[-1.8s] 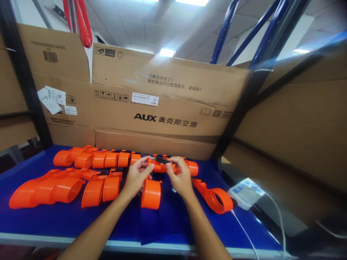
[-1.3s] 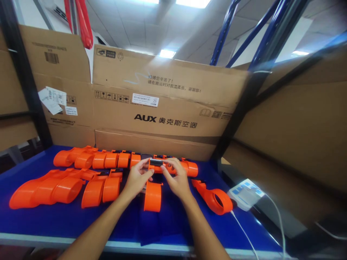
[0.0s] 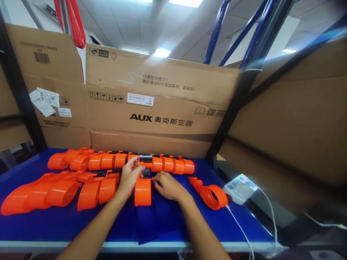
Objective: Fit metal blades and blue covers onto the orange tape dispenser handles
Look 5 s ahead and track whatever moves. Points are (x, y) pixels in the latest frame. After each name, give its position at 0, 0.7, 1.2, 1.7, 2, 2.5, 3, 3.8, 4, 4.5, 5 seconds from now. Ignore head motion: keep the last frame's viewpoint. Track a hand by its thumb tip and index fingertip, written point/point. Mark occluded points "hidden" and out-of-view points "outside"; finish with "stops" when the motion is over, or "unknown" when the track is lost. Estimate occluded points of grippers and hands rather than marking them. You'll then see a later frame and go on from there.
orange tape dispenser handle: (143, 187) (146, 189) (147, 189) (147, 190) (146, 192) (147, 199) (144, 191) (146, 191) (148, 191) (155, 184) (156, 178)
small black roller: (146, 159) (148, 161) (148, 161) (148, 161) (152, 163) hidden hidden hidden hidden hidden hidden
blue plastic cover: (155, 178) (158, 163) (154, 166) (154, 167) (156, 167) (155, 169) (146, 161) (144, 159) (144, 160) (149, 162) (148, 162)
left hand: (145, 164)/(141, 155) (149, 165)/(145, 158) (149, 166)/(144, 158) (149, 166)/(145, 158) (152, 166)/(147, 157) (156, 173)/(157, 161) (146, 162)/(149, 157) (145, 160)/(149, 160) (146, 161)/(150, 162) (147, 162)/(146, 156) (146, 163)/(142, 153)
right hand: (156, 183)/(154, 186) (158, 166)/(160, 167) (157, 169)/(157, 169) (156, 170)/(155, 171) (164, 162)/(161, 157) (159, 166)/(158, 163) (155, 169)/(157, 176) (162, 163)/(166, 169) (161, 161)/(163, 167) (160, 167)/(160, 162) (158, 168)/(157, 161)

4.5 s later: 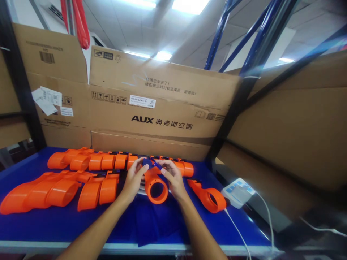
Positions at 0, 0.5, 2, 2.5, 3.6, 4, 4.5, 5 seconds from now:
orange tape dispenser handle: (156, 186) (157, 180) (158, 177) (149, 166) (197, 163) (198, 166) (198, 170) (198, 170)
small black roller: hidden hidden (147, 158) (131, 152) hidden hidden hidden hidden
blue plastic cover: (150, 164) (149, 164) (157, 161) (141, 158) hidden hidden hidden hidden
left hand: (148, 164)/(147, 158) (147, 165)/(143, 155) (148, 168)/(145, 154) (135, 156)/(132, 158) (148, 164)/(150, 169) (152, 169)/(153, 171) (154, 168)/(155, 165) unknown
right hand: (161, 169)/(160, 164) (159, 170)/(158, 163) (165, 166)/(158, 165) (155, 180)/(158, 162) (195, 158)/(202, 163) (197, 157)/(201, 156) (166, 165)/(163, 166) (165, 165)/(161, 167)

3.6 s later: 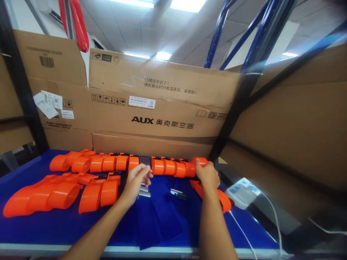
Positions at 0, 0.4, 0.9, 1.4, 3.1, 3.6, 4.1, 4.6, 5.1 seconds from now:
orange tape dispenser handle: (200, 163) (201, 166) (201, 171) stops
orange tape dispenser handle: (97, 163) (97, 163) (97, 163) hidden (137, 177) (138, 179) (142, 183) (145, 185) (146, 186)
metal blade: hidden hidden hidden hidden hidden (151, 181) (161, 162) (161, 162) (157, 159)
left hand: (149, 166)/(151, 171) (153, 170)/(154, 172) (154, 170)/(156, 167) unknown
right hand: (197, 159)/(205, 163) (199, 157)/(204, 156) (167, 166)/(164, 167) (166, 166)/(162, 168) (148, 191)/(149, 190) (155, 181)/(154, 181) (166, 163)/(167, 161) (167, 163)/(167, 161) (165, 163)/(163, 162)

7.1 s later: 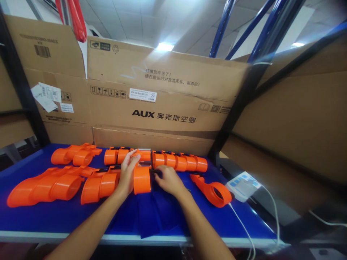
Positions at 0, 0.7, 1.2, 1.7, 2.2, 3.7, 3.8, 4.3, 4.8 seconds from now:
orange tape dispenser handle: (142, 176) (153, 187) (149, 184) (145, 183) (145, 183) (147, 188) stops
blue plastic cover: hidden hidden hidden hidden (164, 174) (157, 166) (158, 165) (158, 165) (155, 161)
left hand: (139, 155)/(137, 150) (152, 166)/(149, 154) (149, 163)/(145, 153) (147, 161)/(144, 152) (147, 161)/(144, 153) (149, 163)/(144, 155) stops

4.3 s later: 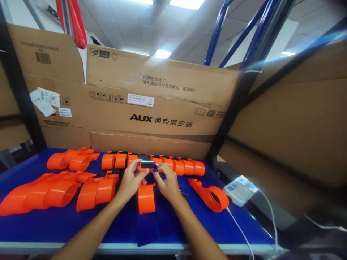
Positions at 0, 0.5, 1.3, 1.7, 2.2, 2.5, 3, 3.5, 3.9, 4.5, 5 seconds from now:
orange tape dispenser handle: (146, 194) (144, 192) (146, 204) (141, 192) (148, 194) (151, 200) (150, 194) (157, 185) (157, 184) (141, 169) (140, 170)
blue plastic cover: (155, 169) (153, 166) (151, 172) (141, 162) (144, 163) (149, 167) (145, 164) (149, 166) (149, 166) (155, 172) (154, 173)
left hand: (148, 169)/(143, 160) (148, 167)/(143, 158) (152, 174)/(155, 164) (141, 164)/(146, 161) (144, 165)/(149, 162) (149, 169)/(154, 164) (145, 166)/(150, 161) (148, 170)/(146, 159) (149, 172)/(146, 156) (149, 170)/(143, 156) (149, 170)/(142, 160)
right hand: (155, 170)/(158, 176) (159, 167)/(160, 168) (157, 168)/(155, 167) (163, 188)/(166, 190) (164, 181)/(165, 182) (165, 165)/(169, 169) (159, 167)/(157, 170) (160, 172)/(159, 162) (158, 172)/(156, 162) (152, 179)/(155, 161) (151, 179)/(154, 161)

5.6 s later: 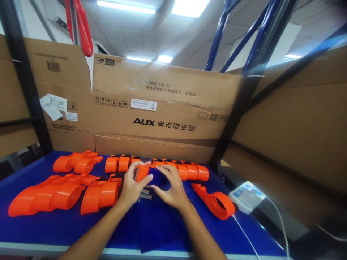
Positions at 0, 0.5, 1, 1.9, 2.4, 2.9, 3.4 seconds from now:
orange tape dispenser handle: (143, 174) (143, 174) (160, 173) (106, 154) (97, 161) (97, 164) (97, 164)
blue plastic cover: (157, 178) (157, 178) (171, 160) (118, 146) hidden hidden hidden
left hand: (152, 175)/(145, 165) (151, 175)/(144, 164) (162, 190)/(154, 161) (106, 163)/(110, 146) (98, 168)/(102, 154) unknown

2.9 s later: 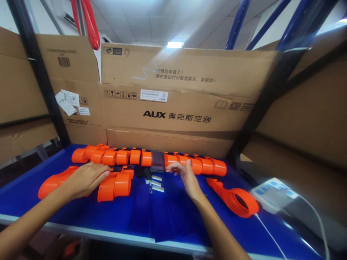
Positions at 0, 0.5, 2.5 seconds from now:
right hand: (188, 160)/(168, 170) (184, 161)/(168, 170) (156, 189)/(155, 185)

